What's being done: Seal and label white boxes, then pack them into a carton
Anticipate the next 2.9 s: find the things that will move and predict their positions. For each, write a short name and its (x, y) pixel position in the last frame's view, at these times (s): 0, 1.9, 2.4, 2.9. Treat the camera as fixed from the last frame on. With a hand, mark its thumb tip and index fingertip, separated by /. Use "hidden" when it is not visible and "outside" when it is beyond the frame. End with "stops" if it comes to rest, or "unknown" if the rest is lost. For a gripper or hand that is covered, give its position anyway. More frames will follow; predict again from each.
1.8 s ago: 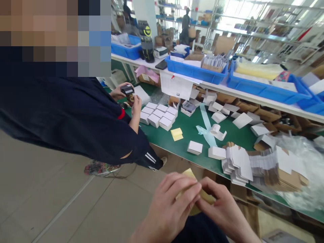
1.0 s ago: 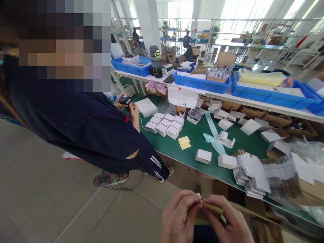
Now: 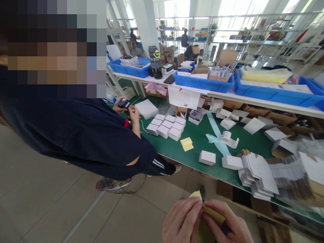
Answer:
long yellow sticker sheet: (206, 215) hidden hidden (199, 129)

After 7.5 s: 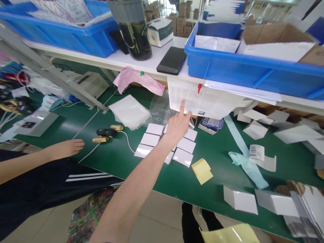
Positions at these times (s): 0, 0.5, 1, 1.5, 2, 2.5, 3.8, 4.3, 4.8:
long yellow sticker sheet: hidden hidden (244, 217) (226, 156) (224, 160) stops
left hand: (183, 121)/(189, 115) (185, 122)/(190, 116) (198, 144)/(200, 138) (242, 225)/(243, 208) (242, 210)/(252, 207) (237, 207)/(246, 206) (246, 209)/(244, 210) stops

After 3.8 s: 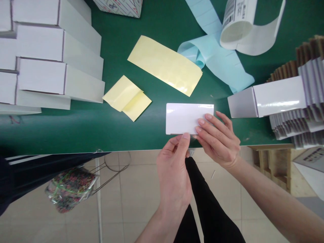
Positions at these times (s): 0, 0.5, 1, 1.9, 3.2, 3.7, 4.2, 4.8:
small white box: (190, 119) (189, 119) (189, 119) (189, 119) (189, 116) (196, 114) (216, 99) (220, 100)
small white box: (56, 80) (56, 80) (56, 80) (56, 80) (56, 80) (56, 80) (56, 80) (59, 96)
left hand: (189, 136)/(188, 138) (190, 137)/(190, 138) (191, 136)/(191, 138) (183, 136)/(182, 140) (185, 140)/(197, 134) (197, 134)/(208, 127) (133, 123)/(137, 108) outside/(18, 74)
right hand: (197, 137)/(195, 133) (197, 137)/(196, 132) (197, 138)/(197, 131) (198, 138)/(198, 131) (199, 138)/(197, 131) (255, 134)/(254, 119) (216, 71)/(217, 62) (184, 71)/(183, 56)

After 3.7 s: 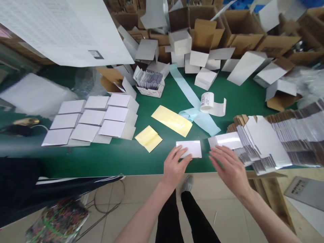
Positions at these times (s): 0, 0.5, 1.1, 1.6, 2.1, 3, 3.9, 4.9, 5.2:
long yellow sticker sheet: (172, 121) (172, 121) (171, 122) (176, 106) (177, 116) stops
folded yellow sticker sheet: (148, 138) (148, 138) (148, 138) (148, 138) (154, 128) (141, 210) (120, 222) (158, 185) (161, 185)
small white box: (189, 149) (198, 141) stops
small white box: (116, 130) (116, 130) (118, 138) (144, 157) (145, 153) stops
left hand: (189, 160)/(193, 156) (161, 154)/(164, 148) (101, 144)/(115, 132) (140, 162)/(143, 151) (146, 158)/(145, 146) (98, 187)/(105, 169) (67, 242)/(72, 214) (137, 191)/(139, 184) (142, 191)/(144, 186)
right hand: (212, 160)/(208, 153) (193, 134)/(194, 129) (182, 125)/(182, 119) (177, 110)/(182, 114) (154, 133)/(162, 125) (123, 205)/(150, 155) (95, 238)/(114, 209) (150, 195)/(145, 188) (153, 192)/(150, 184)

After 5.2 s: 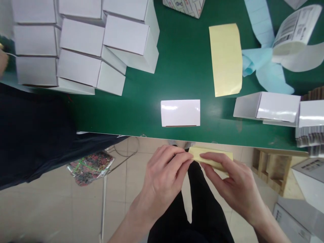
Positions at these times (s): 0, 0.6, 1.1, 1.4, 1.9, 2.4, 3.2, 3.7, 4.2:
folded yellow sticker sheet: (211, 158) (215, 155) (210, 162) (209, 164) (204, 161) (210, 132) (217, 96) stops
left hand: (187, 162)/(192, 158) (191, 162)/(196, 160) (185, 164)/(193, 159) (181, 165)/(191, 161) (178, 167)/(186, 167) (174, 134)/(168, 118) (175, 128)/(172, 118) (175, 133)/(176, 130) (176, 125)/(175, 125)
right hand: (205, 166)/(202, 157) (211, 170)/(205, 164) (205, 169)/(202, 161) (204, 168)/(203, 158) (202, 167)/(200, 155) unknown

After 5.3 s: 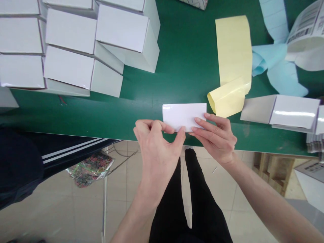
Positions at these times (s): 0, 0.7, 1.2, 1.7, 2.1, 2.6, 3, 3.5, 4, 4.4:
folded yellow sticker sheet: (226, 98) (226, 98) (226, 98) (226, 98) (228, 99) (223, 118) (219, 134) (214, 154) (198, 160) (197, 162)
small white box: (184, 117) (185, 118) (185, 118) (185, 117) (184, 107) (200, 95) (234, 89) stops
small white box: (127, 35) (127, 35) (127, 35) (127, 35) (127, 35) (127, 35) (128, 32) (144, 67) (167, 120) (167, 120)
left hand: (178, 130)/(170, 132) (174, 136)/(180, 134) (175, 136)/(178, 136) (176, 137)/(185, 134) (181, 124)/(191, 121) (202, 113)/(210, 106) (143, 55)/(124, 4) (146, 92)/(145, 71) (163, 151)/(169, 138) (184, 166)/(190, 163)
right hand: (194, 134)/(193, 129) (194, 138)/(192, 130) (189, 135)/(187, 133) (190, 134)/(188, 133) (238, 107)/(251, 90) unknown

